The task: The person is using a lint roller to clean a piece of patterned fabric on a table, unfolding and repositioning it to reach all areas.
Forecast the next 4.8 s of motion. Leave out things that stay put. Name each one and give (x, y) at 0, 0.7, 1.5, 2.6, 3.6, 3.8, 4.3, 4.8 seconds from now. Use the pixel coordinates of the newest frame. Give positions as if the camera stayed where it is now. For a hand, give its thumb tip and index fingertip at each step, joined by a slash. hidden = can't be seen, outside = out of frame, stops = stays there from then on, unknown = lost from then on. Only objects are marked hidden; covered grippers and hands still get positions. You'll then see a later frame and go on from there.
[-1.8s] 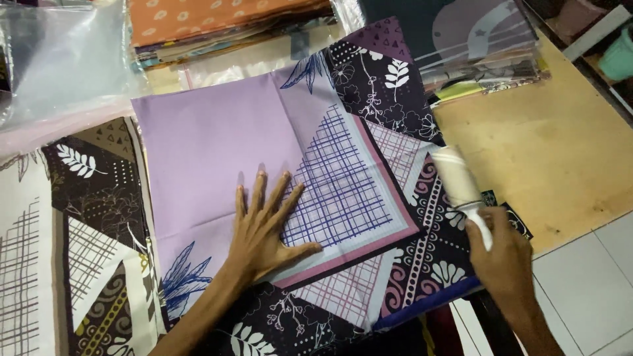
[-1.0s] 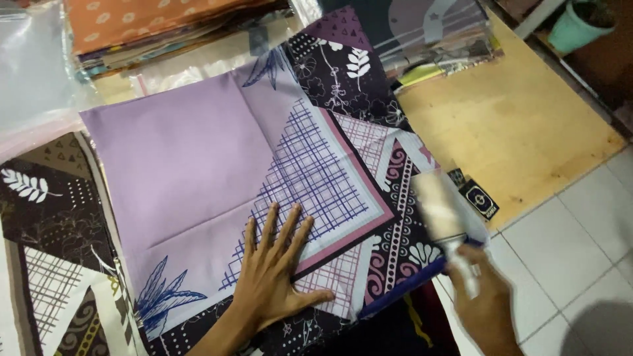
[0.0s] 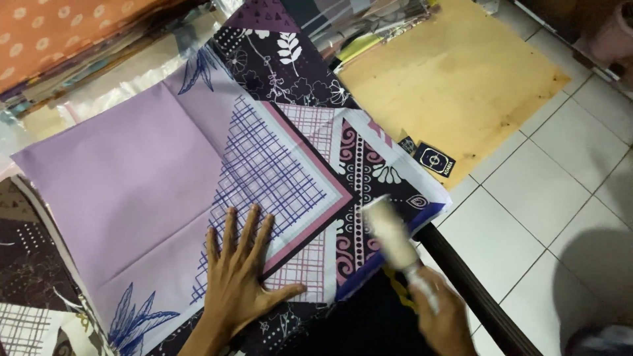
white lint roller: (400, 249) (432, 244) (394, 247) (291, 216) (274, 175) (184, 240) (234, 347) outside
purple patterned fabric: (223, 193) (226, 190) (225, 185) (230, 190) (251, 198) (252, 196) (247, 190) (244, 194)
left hand: (304, 291)/(270, 214) (327, 320)/(315, 249) (301, 279)/(277, 217) (269, 259)/(230, 200) (198, 209)/(180, 187) (118, 203)/(133, 194) (110, 210)/(124, 188) (100, 210)/(123, 190)
right hand: (415, 290)/(416, 272) (422, 266)/(418, 260) (405, 291)/(415, 269) (320, 254)/(312, 246) (312, 207)/(307, 176) (227, 239)/(214, 223) (264, 313)/(248, 312) (267, 329)/(244, 341)

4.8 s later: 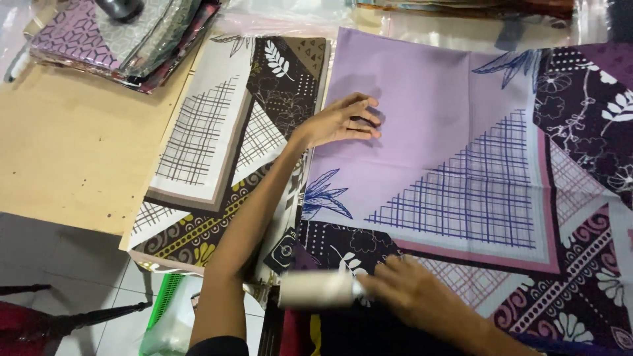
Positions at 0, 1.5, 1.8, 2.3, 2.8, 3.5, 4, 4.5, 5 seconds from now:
white lint roller: (334, 290) (420, 328) outside (378, 300) (601, 349) (624, 46) (578, 37) (595, 22) (405, 202)
purple patterned fabric: (465, 183) (458, 189) (457, 189) (461, 187) (459, 188) (457, 187) (449, 179) (455, 180) (472, 194)
left hand: (367, 105)/(379, 104) (333, 285)/(360, 243) (329, 281)/(360, 244) (337, 297)/(353, 236) (347, 314)/(355, 235) (380, 58)/(372, 39) (364, 42)/(354, 43) (372, 42)/(368, 23) (403, 164)/(415, 138)
right hand: (383, 288)/(363, 277) outside outside (394, 340)/(373, 337) outside (620, 81)/outside (595, 69)/(603, 55) (607, 56)/(631, 25) (440, 214)/(433, 201)

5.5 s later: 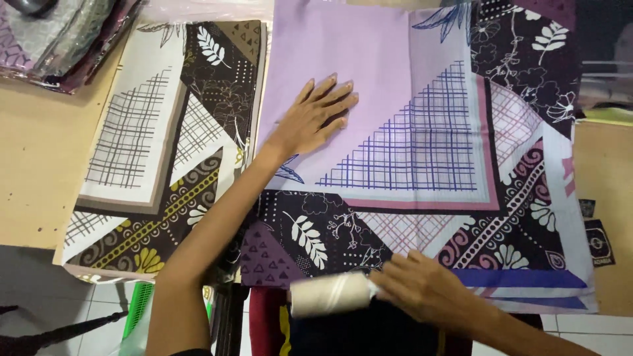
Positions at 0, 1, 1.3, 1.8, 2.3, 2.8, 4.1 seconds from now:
white lint roller: (346, 293) (314, 170) (306, 265) (286, 248) (302, 180) (288, 269) (408, 282)
purple patterned fabric: (415, 148) (414, 151) (417, 151) (417, 151) (415, 150) (415, 154) (409, 160)
left hand: (349, 121)/(358, 97) (309, 79)/(313, 71) (308, 81)/(313, 72) (303, 74)/(311, 62) (304, 77)/(313, 64) (313, 82)/(319, 77) (340, 287)/(352, 228)
right hand: (375, 285)/(381, 278) (342, 188)/(337, 179) (341, 259)/(342, 251) (317, 251)/(324, 241) (331, 197)/(335, 193) (332, 298)/(332, 283) (423, 336)/(406, 332)

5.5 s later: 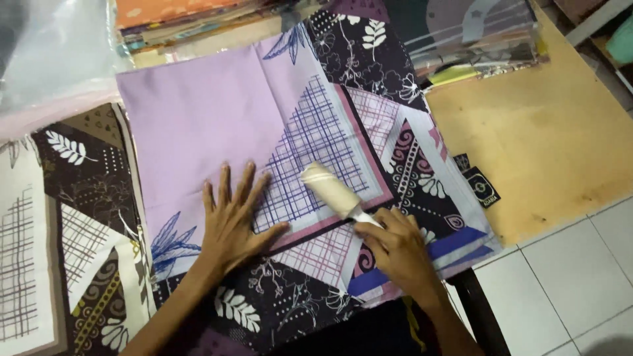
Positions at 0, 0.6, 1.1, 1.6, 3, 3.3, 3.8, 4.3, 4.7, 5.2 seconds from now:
white lint roller: (340, 200) (382, 180) (445, 184) (468, 200) (449, 256) (437, 252) (523, 197) (523, 199) (525, 202) (389, 266)
purple patterned fabric: (297, 183) (296, 173) (292, 174) (289, 175) (290, 169) (290, 167) (288, 172) (289, 176) stops
left hand: (288, 231)/(267, 173) (286, 235)/(266, 173) (286, 236)/(266, 173) (285, 235)/(266, 172) (319, 335)/(323, 271) (318, 337)/(324, 275) (299, 341)/(304, 312) (293, 336)/(291, 325) (301, 342)/(295, 314) (301, 297)/(282, 237)
right hand: (368, 237)/(359, 227) (398, 227)/(391, 215) (441, 233)/(432, 227) (459, 244)/(448, 234) (446, 304)/(434, 302) (441, 298)/(430, 293) (482, 225)/(497, 219) (491, 229)/(494, 230) (507, 239)/(499, 230) (408, 310)/(395, 305)

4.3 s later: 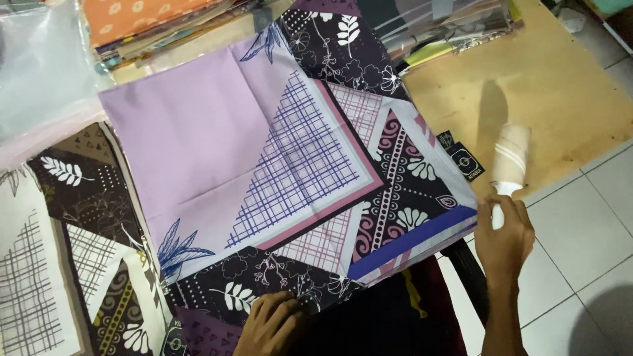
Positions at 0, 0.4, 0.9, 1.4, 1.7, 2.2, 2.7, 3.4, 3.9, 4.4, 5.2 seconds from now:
white lint roller: (509, 170) (511, 172) (387, 248) (444, 185) (316, 185) (406, 131) (430, 133) (451, 162) (454, 194) (414, 238) (488, 218)
left hand: (304, 323)/(300, 313) (312, 327)/(303, 303) (306, 287)/(281, 233) (293, 260)/(262, 205) (289, 203)/(263, 153) (287, 203)/(262, 154) (286, 204)/(260, 154) (316, 234)/(292, 173) (318, 236)/(293, 173) (354, 293)/(337, 216) (352, 293)/(336, 217)
right hand: (482, 202)/(485, 202) (496, 210)/(489, 202) (409, 287)/(396, 284) (448, 234)/(431, 226) (341, 217)/(330, 213) (408, 170)/(398, 174) (427, 170)/(422, 167) (445, 203)/(438, 197) (449, 240)/(442, 229) (426, 277)/(417, 270) (484, 257)/(475, 251)

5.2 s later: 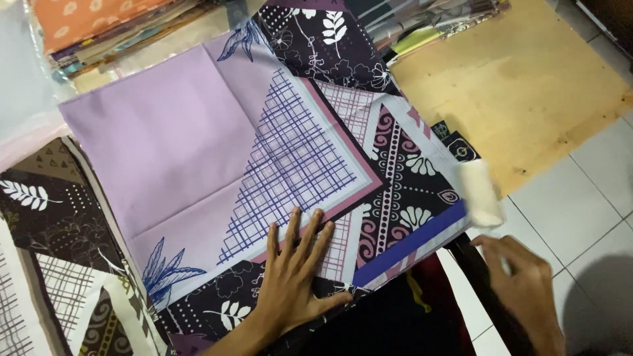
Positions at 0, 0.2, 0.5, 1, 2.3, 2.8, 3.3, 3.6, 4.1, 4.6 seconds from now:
white lint roller: (485, 210) (501, 199) (327, 186) (425, 108) (418, 164) (362, 216) (384, 215) (440, 179) (406, 221) (388, 254)
left hand: (354, 300)/(332, 222) (350, 293)/(327, 218) (279, 217)/(243, 163) (278, 215)/(245, 165) (274, 223)/(238, 164) (330, 284)/(305, 206) stops
right hand: (483, 250)/(473, 245) (493, 241)/(480, 235) (351, 224)/(339, 218) (422, 149)/(416, 146) (425, 205)/(415, 194) (386, 256)/(373, 243) (405, 255)/(392, 243) (442, 220)/(433, 210) (420, 261)/(408, 253) (412, 295)/(398, 285)

